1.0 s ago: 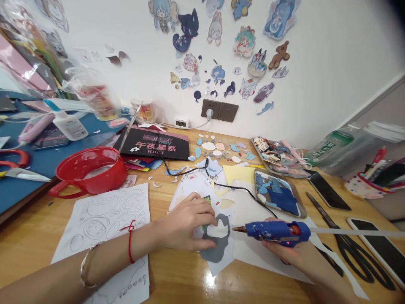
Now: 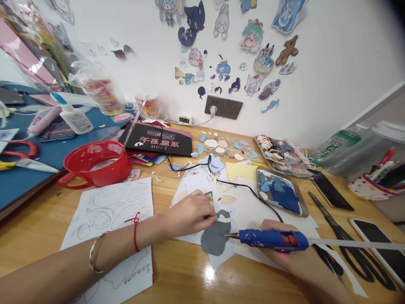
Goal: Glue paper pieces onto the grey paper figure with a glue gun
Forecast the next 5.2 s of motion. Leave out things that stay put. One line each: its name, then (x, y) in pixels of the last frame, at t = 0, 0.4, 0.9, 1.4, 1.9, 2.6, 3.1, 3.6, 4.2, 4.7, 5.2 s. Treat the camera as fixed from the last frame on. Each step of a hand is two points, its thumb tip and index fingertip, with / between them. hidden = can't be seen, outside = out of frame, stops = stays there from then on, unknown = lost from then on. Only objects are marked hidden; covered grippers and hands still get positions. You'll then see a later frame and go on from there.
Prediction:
blue hot glue gun: (272, 240) (278, 220) (259, 215) (256, 218) (260, 217) (263, 220) (260, 219) (262, 219) (267, 220) (264, 220) (261, 220)
small white paper cutout: (223, 218) (220, 204) (216, 207) stops
left hand: (216, 218)/(214, 223) (216, 197)/(211, 206) (218, 197)/(212, 208) (219, 196)/(213, 209) (218, 197)/(212, 208) (215, 197)/(211, 209) (214, 197)/(210, 209) (214, 196)/(208, 208) stops
right hand: (257, 242)/(261, 248) (258, 221)/(263, 226) (248, 218)/(250, 222) (249, 218)/(253, 225) (249, 218)/(252, 223) (256, 223)/(263, 229) (254, 220)/(253, 224) (259, 223)/(261, 227) (263, 225)/(263, 228) (261, 225)/(262, 227) (262, 225)/(259, 225)

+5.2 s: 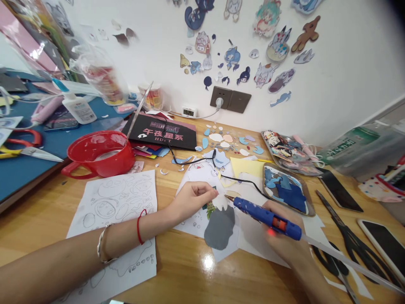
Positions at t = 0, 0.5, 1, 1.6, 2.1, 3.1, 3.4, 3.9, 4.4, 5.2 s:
blue hot glue gun: (267, 218) (276, 216) (272, 217) (275, 214) (276, 214) (277, 217) (262, 219) (257, 219) (255, 222) (264, 219)
small white paper cutout: (221, 201) (221, 198) (222, 200) (221, 197) (219, 195) (220, 192) (219, 194) (220, 195) (219, 195) (218, 192)
left hand: (219, 192)/(212, 202) (218, 189)/(214, 199) (220, 191)/(213, 200) (219, 188)/(212, 197) (221, 185)/(210, 193) (219, 184)/(209, 193) (220, 185)/(210, 192) (222, 187)/(210, 196) (221, 187)/(210, 196) (220, 182)/(208, 193)
right hand: (268, 222)/(264, 223) (268, 218)/(271, 223) (267, 223)/(270, 228) (271, 220)/(265, 217) (271, 222)/(271, 224) (271, 221)/(264, 216) (259, 224)/(253, 220) (257, 226)/(257, 226) (261, 231)/(257, 228) (264, 227)/(263, 226)

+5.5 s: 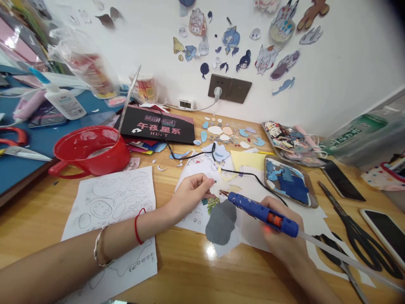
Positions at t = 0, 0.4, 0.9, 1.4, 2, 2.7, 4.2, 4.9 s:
blue hot glue gun: (263, 214) (258, 214) (266, 212) (259, 218) (256, 217) (266, 216) (268, 211) (284, 201)
left hand: (219, 179)/(207, 190) (220, 180)/(208, 190) (218, 176)/(206, 188) (217, 177)/(207, 188) (216, 177)/(208, 187) (216, 175)/(203, 186) (214, 177)/(205, 187) (211, 174)/(204, 187)
right hand: (266, 222)/(264, 221) (266, 222)/(262, 220) (268, 217)/(261, 212) (265, 224)/(262, 224) (264, 223)/(261, 224) (269, 221)/(267, 222) (272, 222)/(267, 218) (280, 203)/(276, 188)

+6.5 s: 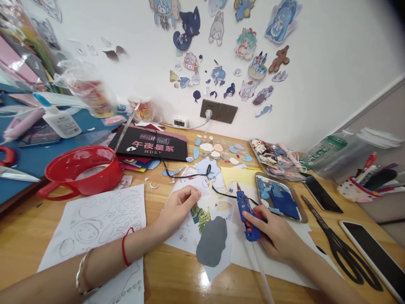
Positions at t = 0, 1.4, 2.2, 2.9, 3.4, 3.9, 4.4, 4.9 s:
blue hot glue gun: (249, 218) (240, 216) stops
small white paper cutout: (208, 201) (214, 210) (227, 216) (223, 228) (221, 231) (220, 225) (224, 232) (215, 232)
left hand: (203, 190)/(194, 204) (207, 200)/(200, 213) (202, 193)/(209, 198) (203, 200)/(211, 180) (217, 240)/(230, 204) (216, 233)/(228, 211) (210, 215)/(217, 206) (203, 220)/(204, 236)
right hand: (262, 227)/(240, 213) (226, 212)/(223, 215) (243, 215)/(239, 215) (244, 233)/(235, 229) (243, 229)/(234, 232) (240, 225)/(232, 221) (244, 226)/(235, 227) (238, 223)/(226, 228)

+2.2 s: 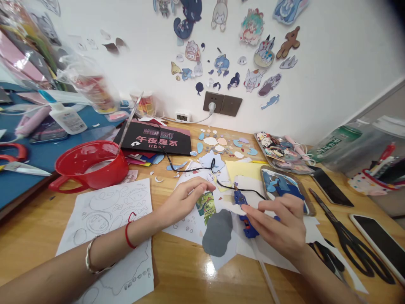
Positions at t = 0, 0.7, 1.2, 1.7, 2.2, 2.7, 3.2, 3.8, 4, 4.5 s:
small white paper cutout: (233, 209) (229, 220) (227, 223) (226, 217) (230, 224) (221, 224) (220, 223) (219, 222) (218, 222) (215, 222)
left hand: (207, 186)/(215, 191) (209, 193)/(216, 172) (223, 231)/(236, 196) (222, 225)/(234, 203) (215, 207)/(222, 199) (208, 212)/(210, 227) (203, 235)/(211, 237) (213, 234)/(207, 218) (214, 237)/(207, 216) (203, 251)/(207, 216)
right hand: (250, 208)/(245, 208) (251, 225)/(241, 222) (249, 221)/(240, 224) (246, 217)/(238, 214) (250, 219)/(241, 219) (244, 215)/(232, 220) (239, 220)/(232, 219) (236, 221)/(232, 218) (237, 222)/(230, 219) (236, 218)/(226, 217)

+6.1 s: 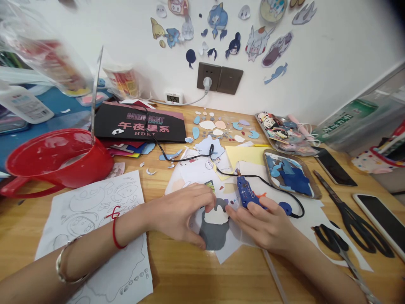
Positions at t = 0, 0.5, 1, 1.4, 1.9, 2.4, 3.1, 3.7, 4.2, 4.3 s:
left hand: (205, 252)/(209, 217) (205, 249)/(212, 224) (206, 250)/(211, 224) (207, 246)/(209, 226) (206, 244)/(217, 227) (209, 243)/(217, 226) (206, 240)/(217, 226) (204, 232)/(220, 224) (205, 193)/(204, 205) (206, 190)/(206, 204)
right hand: (241, 215)/(229, 211) (240, 215)/(229, 211) (237, 212)/(229, 209) (232, 228)/(220, 221) (237, 224)/(221, 220) (239, 224)/(222, 223) (243, 226)/(226, 224) (242, 220)/(235, 230) (244, 203)/(238, 206) (244, 202)/(236, 202)

